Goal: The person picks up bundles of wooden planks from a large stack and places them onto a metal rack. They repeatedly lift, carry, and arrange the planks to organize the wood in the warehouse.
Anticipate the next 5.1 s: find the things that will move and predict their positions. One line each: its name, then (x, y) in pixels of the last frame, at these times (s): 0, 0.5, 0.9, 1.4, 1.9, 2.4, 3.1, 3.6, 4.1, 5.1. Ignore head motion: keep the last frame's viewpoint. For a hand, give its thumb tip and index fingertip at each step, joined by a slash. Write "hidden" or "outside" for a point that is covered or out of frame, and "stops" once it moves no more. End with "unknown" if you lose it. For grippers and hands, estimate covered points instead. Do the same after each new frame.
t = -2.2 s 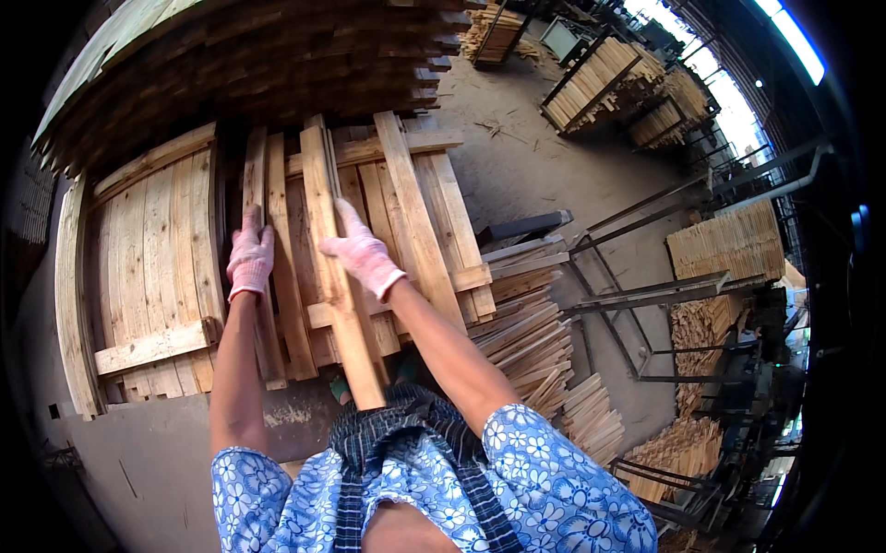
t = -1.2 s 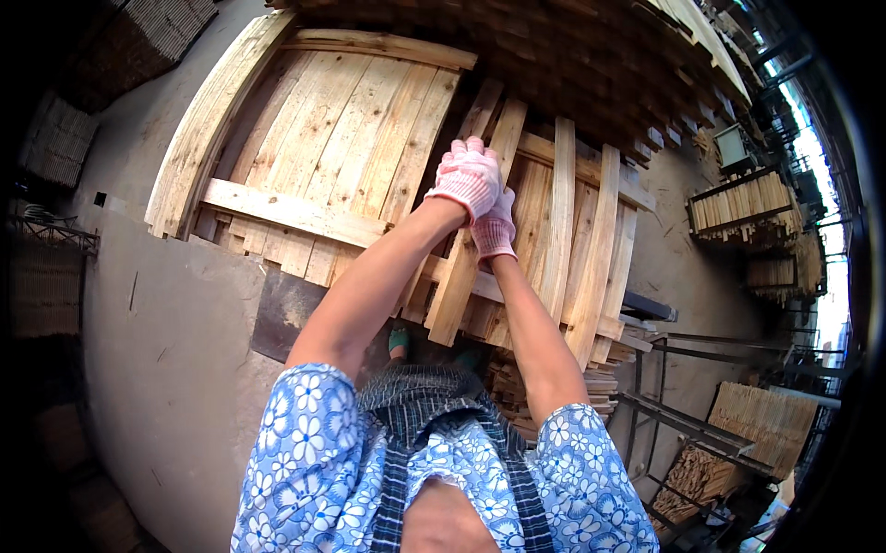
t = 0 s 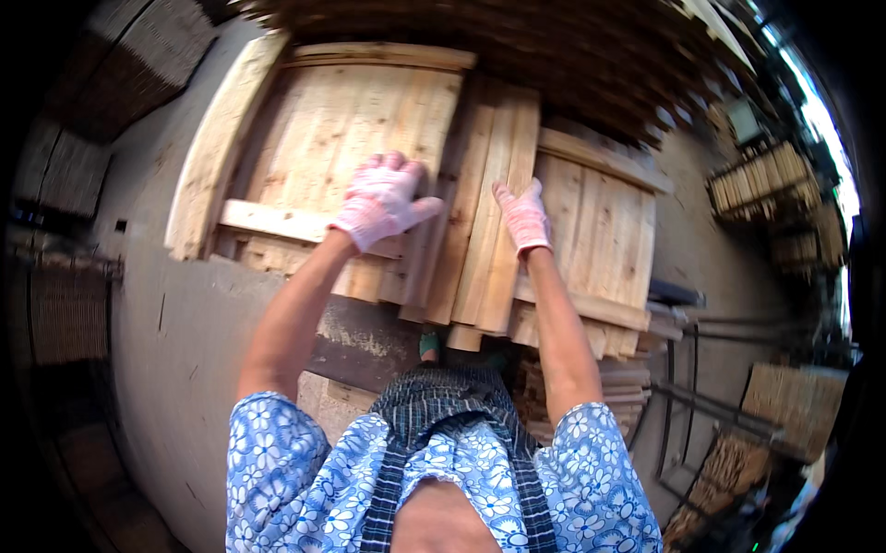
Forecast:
large bundle of wooden planks: hidden hidden hidden (636, 325) (605, 318) (617, 324) (622, 352) (617, 368) (598, 405) (698, 337)
left hand: (433, 207)/(416, 172) (486, 192)/(471, 162) (584, 426)/(594, 412) (608, 361)/(601, 357) (623, 293)/(626, 282) (614, 299)/(615, 298) (610, 351)/(593, 339) (598, 370)/(575, 349) (581, 398)/(560, 394) (660, 338)/(634, 273)
right hand: (508, 187)/(544, 188) (498, 193)/(507, 190) (641, 353)/(657, 347) (565, 387)/(559, 386) (540, 328)/(528, 343) (598, 326)/(598, 340) (617, 363)/(610, 367) (599, 387)/(593, 386) (596, 417)/(582, 413) (685, 352)/(683, 310)

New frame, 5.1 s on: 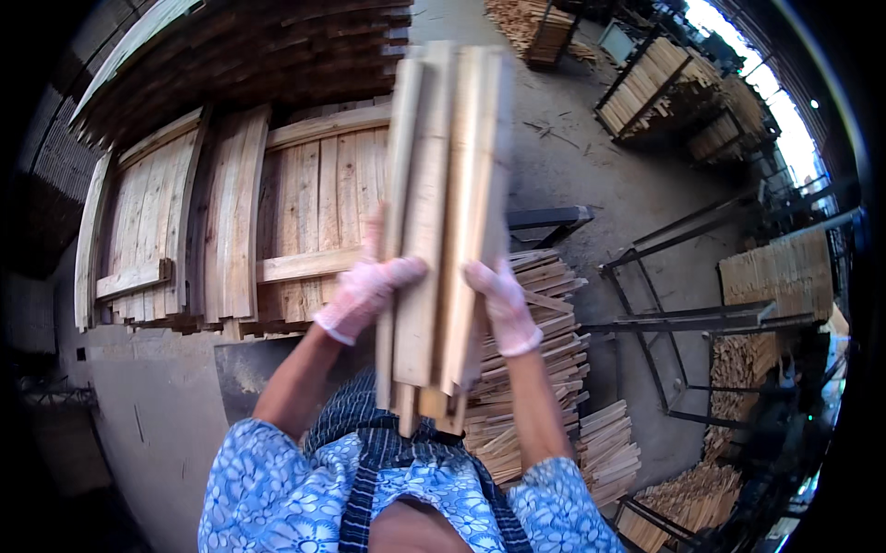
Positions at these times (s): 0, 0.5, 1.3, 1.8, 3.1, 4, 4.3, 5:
large bundle of wooden planks: (440, 235) (338, 218) (344, 213) (341, 209) (369, 223) (371, 217) (358, 226) (386, 217)
left hand: (419, 264)/(380, 211) (286, 237)/(276, 206) (315, 219)/(285, 209) (339, 225)/(299, 200) (319, 219)/(302, 183) (364, 201)/(347, 161) (350, 208)/(328, 164) (398, 195)/(381, 171)
right hand: (471, 265)/(479, 218) (362, 221)/(390, 182) (415, 206)/(439, 172) (351, 197)/(390, 150) (393, 198)/(443, 168) (404, 199)/(447, 165) (401, 197)/(444, 163) (399, 188)/(444, 163)

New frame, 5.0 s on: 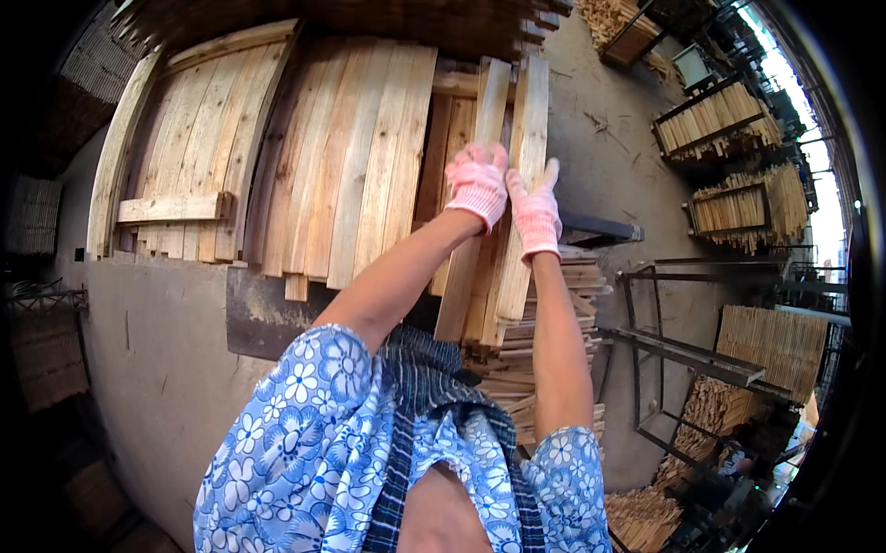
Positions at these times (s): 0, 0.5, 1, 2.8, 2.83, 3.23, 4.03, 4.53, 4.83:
large bundle of wooden planks: (498, 200) (486, 202) (454, 191) hidden hidden hidden hidden hidden hidden
small bundle of wooden planks: hidden hidden hidden (546, 324) (546, 324) (546, 324) (537, 327) (507, 333) (520, 351)
left hand: (502, 176)/(491, 146) (439, 159)/(449, 161) (432, 166)/(426, 135) (496, 344)/(497, 326) (495, 340)/(497, 319) (498, 341)/(499, 310) (499, 350)/(494, 338) (488, 340)/(478, 344) (498, 357)/(487, 361)
right hand: (510, 172)/(554, 162) (503, 181)/(549, 161) (443, 173)/(493, 143) (478, 363)/(479, 368) (482, 361)/(483, 367) (502, 349)/(499, 371) (477, 357)/(480, 360) (488, 374)/(490, 373) (504, 389)/(498, 383)

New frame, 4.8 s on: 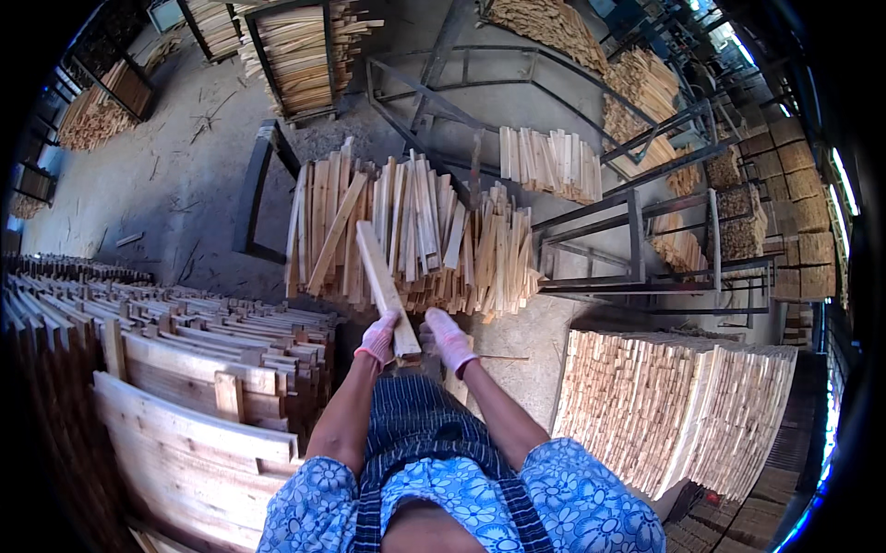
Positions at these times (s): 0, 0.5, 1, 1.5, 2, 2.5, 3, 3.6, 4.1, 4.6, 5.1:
small bundle of wooden planks: (386, 290) (407, 280) (408, 260) (395, 269) (239, 330) (176, 375) (177, 456) (192, 352) (197, 382) hidden hidden
left hand: (396, 309)/(403, 316) (426, 315)/(416, 325) (443, 320)/(395, 298) (424, 335)/(385, 296) (314, 444)/(250, 413) (240, 481)/(211, 487) (178, 457)/(164, 442) (209, 416)/(174, 411) (214, 425)/(179, 419) (386, 339)/(382, 323) (418, 277)/(405, 268)
right hand: (429, 314)/(426, 311) (402, 284)/(418, 269) (406, 262)/(408, 238) (401, 262)/(397, 242) (271, 318)/(251, 244) (178, 373)/(161, 332) (141, 430)/(133, 386) (164, 357)/(149, 326) (163, 379)/(152, 359) (348, 311)/(347, 289) (437, 250)/(450, 241)

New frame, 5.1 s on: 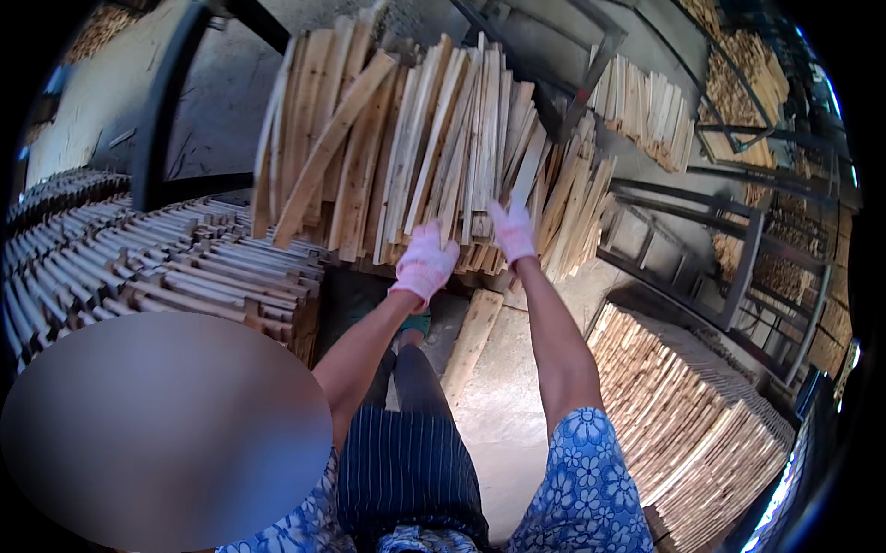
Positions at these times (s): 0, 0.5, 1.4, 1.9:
bundle of thin wooden planks: (464, 145) (466, 159) (462, 204) (455, 222)
left hand: (454, 245)/(435, 221) (468, 222)/(421, 200) (428, 283)/(387, 266) (425, 275)/(392, 264)
right hand: (493, 203)/(515, 190) (468, 187)/(503, 187) (447, 267)/(473, 271) (457, 263)/(474, 257)

